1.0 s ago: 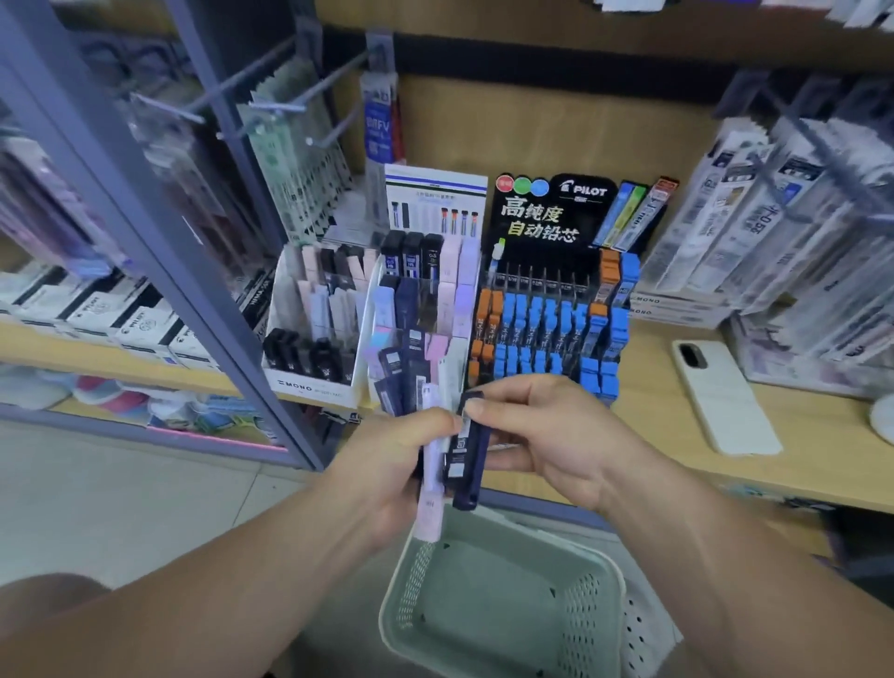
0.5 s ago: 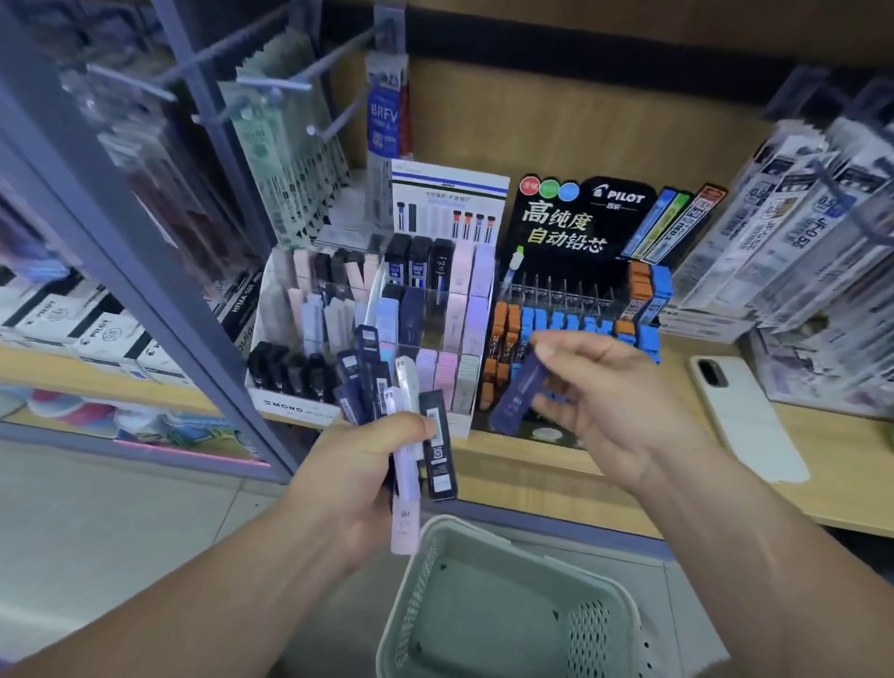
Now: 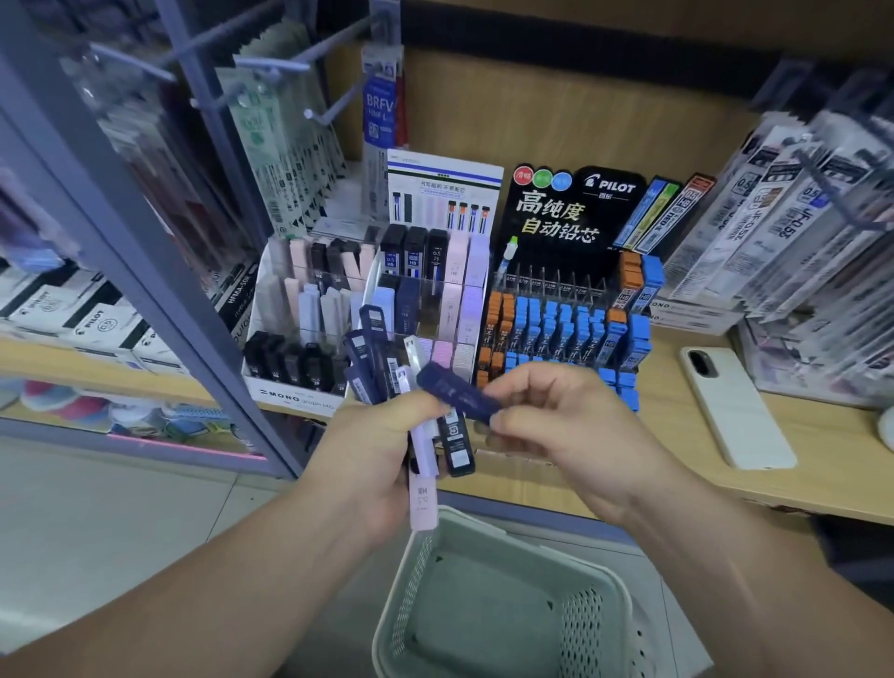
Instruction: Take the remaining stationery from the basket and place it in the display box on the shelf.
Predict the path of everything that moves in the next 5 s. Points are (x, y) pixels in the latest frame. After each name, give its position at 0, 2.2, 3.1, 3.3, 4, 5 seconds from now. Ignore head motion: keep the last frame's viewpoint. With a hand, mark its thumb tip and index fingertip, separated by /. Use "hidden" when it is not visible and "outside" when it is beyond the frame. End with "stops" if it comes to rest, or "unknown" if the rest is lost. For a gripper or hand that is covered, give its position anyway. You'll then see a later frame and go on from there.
bunch of pencil lead cases: (398, 398) (310, 377) (343, 379) (345, 376) (319, 360) (338, 365)
navy pencil lead case: (460, 394) (405, 306) hidden hidden hidden hidden
black-capped striped lead case: (454, 433) (373, 391) (431, 354) (443, 337) (425, 238) (411, 254)
pale grey-green lead case: (415, 366) (327, 344) (366, 354) (368, 354) (343, 330) (370, 337)
lavender pencil lead case: (418, 422) (326, 388) (360, 387) (362, 385) (335, 366) (355, 373)
pale pink pencil lead case: (422, 489) (330, 460) (370, 452) (372, 450) (344, 438) (352, 447)
left hand: (454, 408)/(457, 390) (356, 371)/(352, 380) (397, 365)/(393, 363) (398, 364)/(397, 366) (370, 343)/(371, 343) (392, 355)/(396, 351)
right hand: (491, 430)/(478, 404) (402, 309)/(408, 285) (451, 337)/(443, 332) (476, 315)/(462, 322) (433, 208)/(427, 195) (412, 246)/(414, 231)

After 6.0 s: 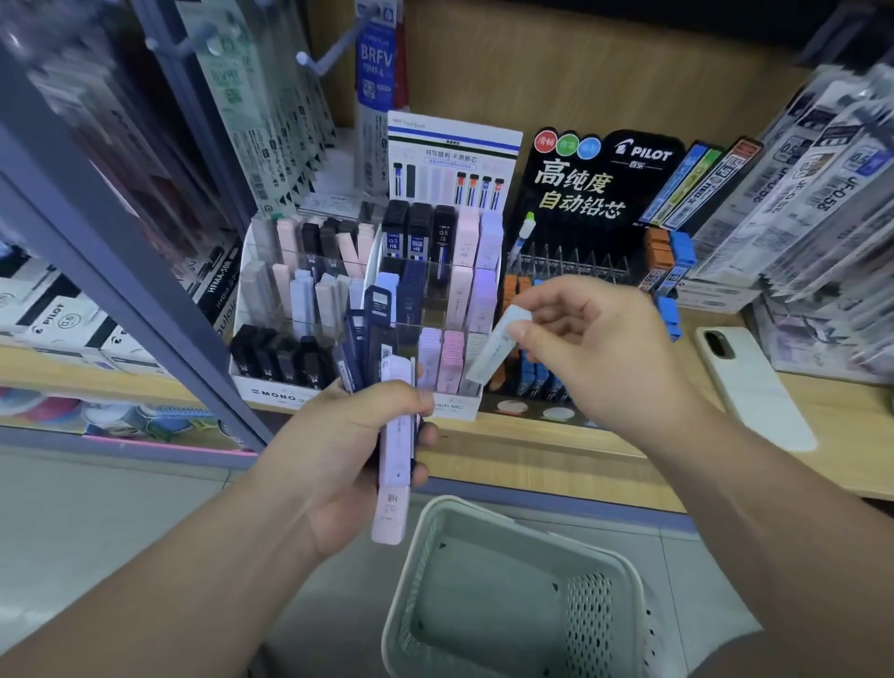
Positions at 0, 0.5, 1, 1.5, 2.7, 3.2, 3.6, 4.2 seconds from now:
bunch of pencil lead cases: (386, 398) (373, 405) (373, 409) (412, 414) (327, 432) (326, 434) (325, 432) (377, 430)
pale grey-green lead case: (497, 345) (473, 365) stops
lavender pencil lead case: (397, 422) (390, 432) (392, 433) (436, 452) (426, 360) (421, 361) (424, 360) hidden
navy pencil lead case: hidden hidden hidden hidden (332, 359) (326, 357) (327, 354) (399, 353)
black-capped striped lead case: hidden hidden hidden hidden (347, 472) (344, 470) (347, 471) (391, 475)
black-capped striped lead case: hidden hidden hidden (421, 388) (339, 417) (337, 416) (339, 413) (395, 414)
pale pink pencil lead case: (391, 506) (381, 524) (378, 525) (408, 529) (324, 552) (324, 552) (326, 553) (351, 557)
left hand: (441, 406)/(431, 389) (436, 417)/(426, 408) (449, 426)/(432, 409) (485, 424)/(468, 396) (390, 426)/(374, 415) (388, 422)/(373, 418) (393, 423)/(374, 417) (446, 445)/(421, 430)
right hand: (517, 329)/(512, 314) (475, 369)/(484, 365) (462, 352)/(471, 354) (443, 396)/(451, 384) (434, 341)/(426, 332) (427, 340)/(421, 336) (434, 349)/(427, 342) (413, 309)/(412, 328)

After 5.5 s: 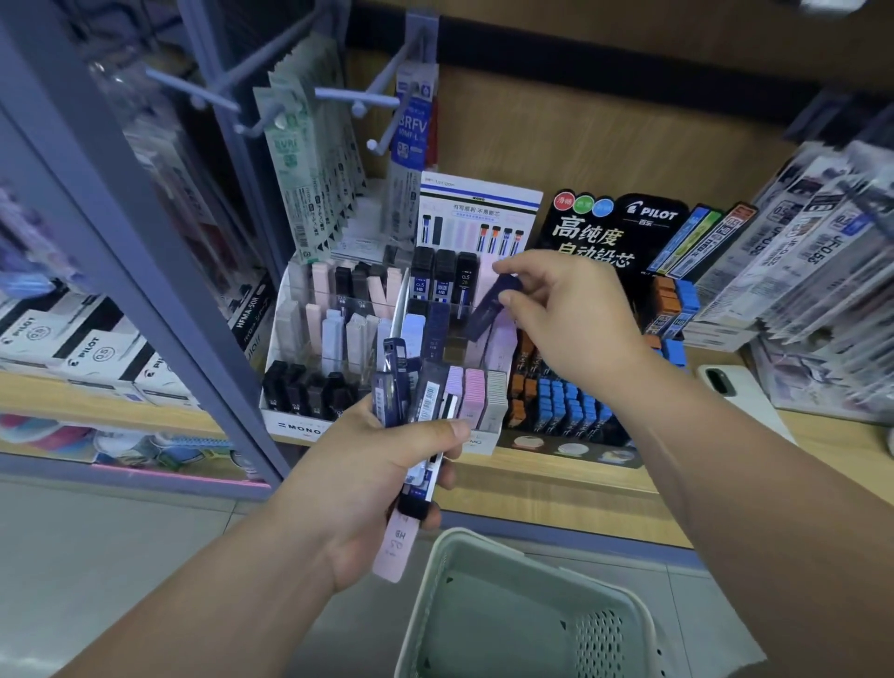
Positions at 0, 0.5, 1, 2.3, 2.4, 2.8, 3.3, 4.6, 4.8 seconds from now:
bunch of pencil lead cases: (413, 433) (402, 431) (404, 435) (421, 424) (429, 425) (437, 426) (416, 421) (366, 444) (363, 443)
navy pencil lead case: (490, 308) (463, 321) (460, 321) (461, 332) (461, 332) (461, 332) (461, 332) hidden hidden
black-capped striped lead case: (423, 468) (413, 467) (415, 471) (432, 462) (442, 460) (474, 430) (496, 445) (484, 384) (477, 344)
black-capped striped lead case: (425, 412) (413, 409) (416, 414) (432, 403) (442, 409) (448, 410) (427, 407) (384, 442) (383, 439)
pale pink pencil lead case: (398, 541) (385, 542) (387, 548) (407, 537) (415, 539) (429, 526) (420, 510) (374, 536) (373, 532)
left hand: (469, 430)/(449, 421) (458, 426)/(439, 414) (460, 432)/(440, 422) (485, 427)/(466, 411) (497, 437)/(484, 412) (494, 426)/(496, 415) (487, 421)/(464, 400) (424, 422)/(413, 434) (421, 422)/(412, 430)
right hand: (507, 293)/(496, 262) (466, 304)/(464, 286) (461, 307)/(461, 291) (457, 375)/(462, 395) (457, 401)/(466, 411) (493, 391)/(496, 396) (505, 456)/(516, 429) (493, 357)/(504, 343) (499, 324)/(508, 312)

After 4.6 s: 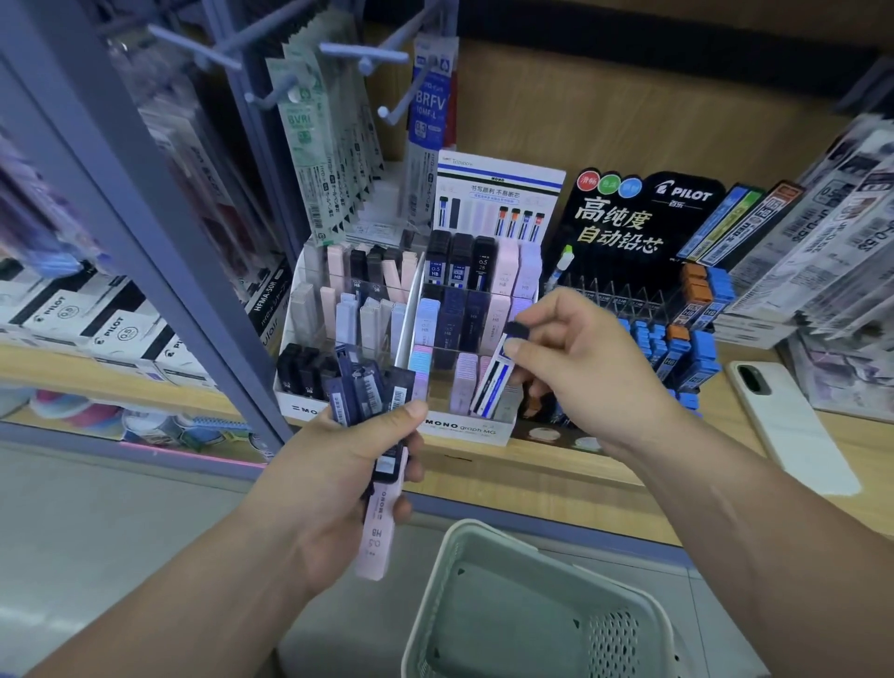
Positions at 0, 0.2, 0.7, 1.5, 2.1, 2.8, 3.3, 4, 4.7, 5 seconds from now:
bunch of pencil lead cases: (374, 426) (370, 425) (370, 408) (379, 404) (402, 394) (401, 406) (397, 389) (395, 407) (405, 390) (441, 419)
black-capped striped lead case: (499, 370) (492, 329) (494, 232) (482, 258) (481, 265) (481, 265) (481, 265) hidden hidden hidden
black-capped striped lead case: (393, 425) (392, 422) (392, 413) (406, 413) (427, 406) (508, 356) (455, 396) (505, 237) (482, 263) (483, 264)
navy pencil lead case: hidden hidden hidden hidden hidden hidden hidden hidden (391, 339) (449, 365)
pale pink pencil lead case: (380, 520) (378, 516) (381, 501) (388, 503) (398, 501) (412, 495) (409, 483) (396, 499) (408, 488) (416, 516)
left hand: (433, 406)/(423, 418) (430, 406)/(422, 415) (427, 400)/(420, 400) (443, 398)/(435, 393) (467, 395)/(448, 391) (459, 375)/(460, 393) (462, 398)/(460, 384) (455, 404)/(445, 402) (453, 397)/(458, 387) (491, 440)/(489, 426)
right hand: (508, 343)/(520, 329) (515, 309)/(525, 296) (511, 209)/(511, 190) (480, 233)/(480, 224) (486, 257)/(479, 271) (529, 354)/(533, 346) (474, 438)/(466, 407) (527, 216)/(526, 196) (489, 264)/(489, 252) (462, 346)/(450, 330)

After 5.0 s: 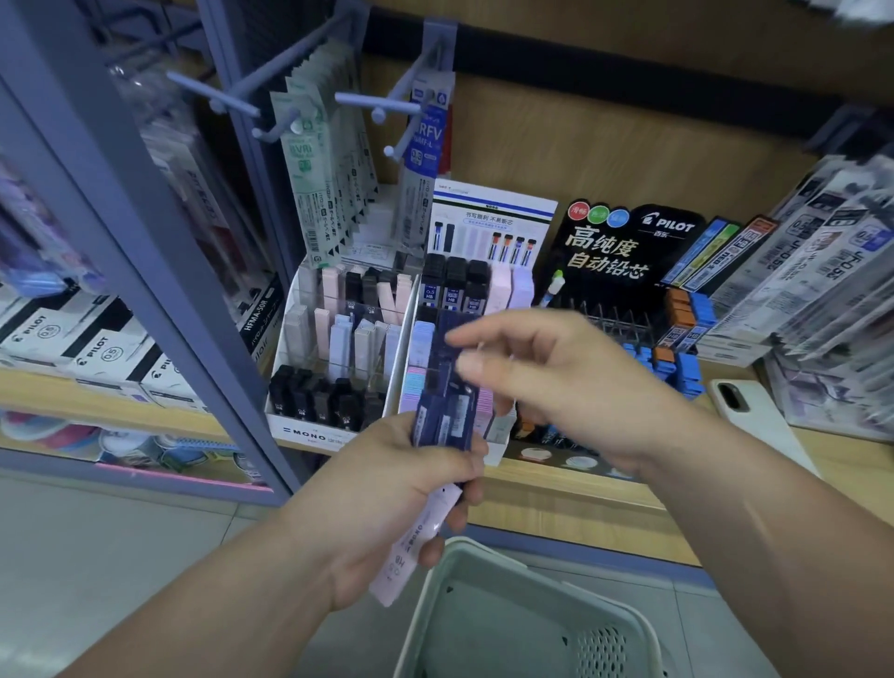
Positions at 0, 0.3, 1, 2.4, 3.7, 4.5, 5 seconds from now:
bunch of pencil lead cases: (439, 445) (468, 481) (414, 455) (418, 458) (416, 448) (369, 444) (351, 439)
navy pencil lead case: (447, 391) (498, 443) (496, 335) (469, 343) (469, 343) hidden hidden
navy pencil lead case: hidden hidden (430, 420) (443, 419) (501, 476) (488, 316) (467, 339)
pale pink pencil lead case: (415, 544) (435, 571) (404, 538) (407, 545) (426, 525) (405, 505) (401, 491)
left hand: (489, 466)/(486, 451) (516, 511)/(511, 488) (443, 466)/(461, 447) (453, 462)/(463, 435) (486, 426)/(469, 430) (426, 451)/(421, 429) (399, 437)/(403, 423)
right hand: (461, 374)/(448, 357) (479, 395)/(495, 411) (522, 318)/(521, 296) (532, 284)/(523, 287) (459, 486)/(460, 428) (500, 304)/(493, 278) (478, 328)/(477, 311)

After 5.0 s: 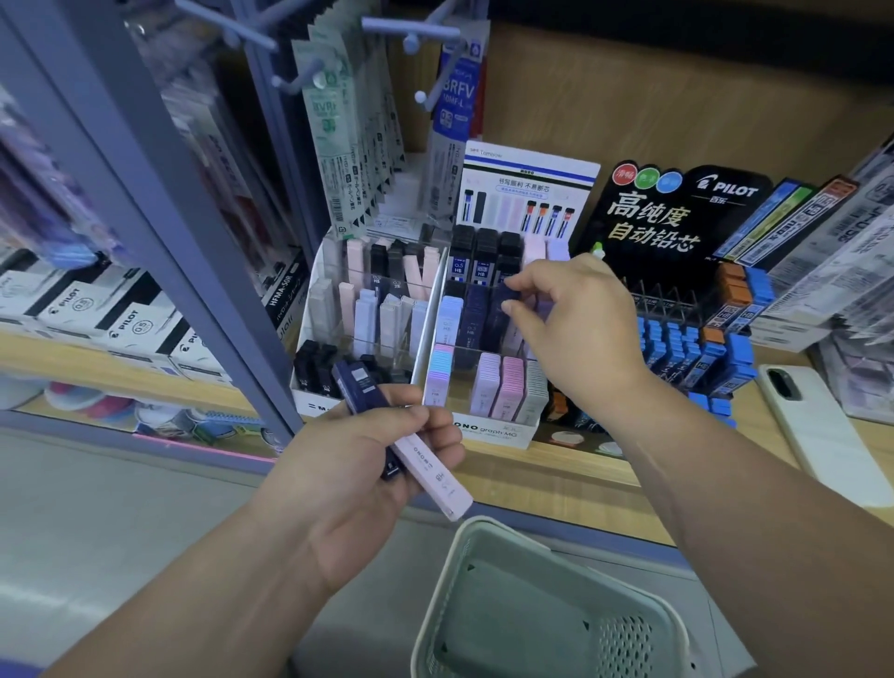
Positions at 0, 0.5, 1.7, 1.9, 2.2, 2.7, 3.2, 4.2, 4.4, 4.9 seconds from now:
bunch of pencil lead cases: (377, 417) (375, 416) (431, 398) (426, 409) (403, 405) (396, 412) (424, 418) (468, 388) (446, 380) (422, 390)
pale pink pencil lead case: (429, 471) (421, 457) (571, 290) (550, 291) (531, 301) (521, 318) (524, 321) (536, 315) (536, 315) hidden
navy pencil lead case: hidden hidden hidden hidden (411, 398) (406, 401) (431, 418) (522, 385) (521, 371) (514, 374)
left hand: (427, 416)/(431, 401) (415, 377)/(431, 392) (493, 369)/(473, 382) (462, 343)/(462, 390) (387, 324)/(437, 395) (394, 345)/(432, 398) (465, 356)/(444, 404) (527, 408)/(523, 391) (503, 404)/(499, 385) (452, 354)/(468, 382)
right hand: (510, 304)/(509, 286) (504, 308)/(504, 295) (603, 279)/(614, 256) (579, 265)/(570, 248) (557, 276)/(544, 255) (533, 298)/(527, 294) (547, 285)/(528, 289) (538, 368)/(525, 346) (540, 359)/(535, 339) (517, 395)/(491, 322)

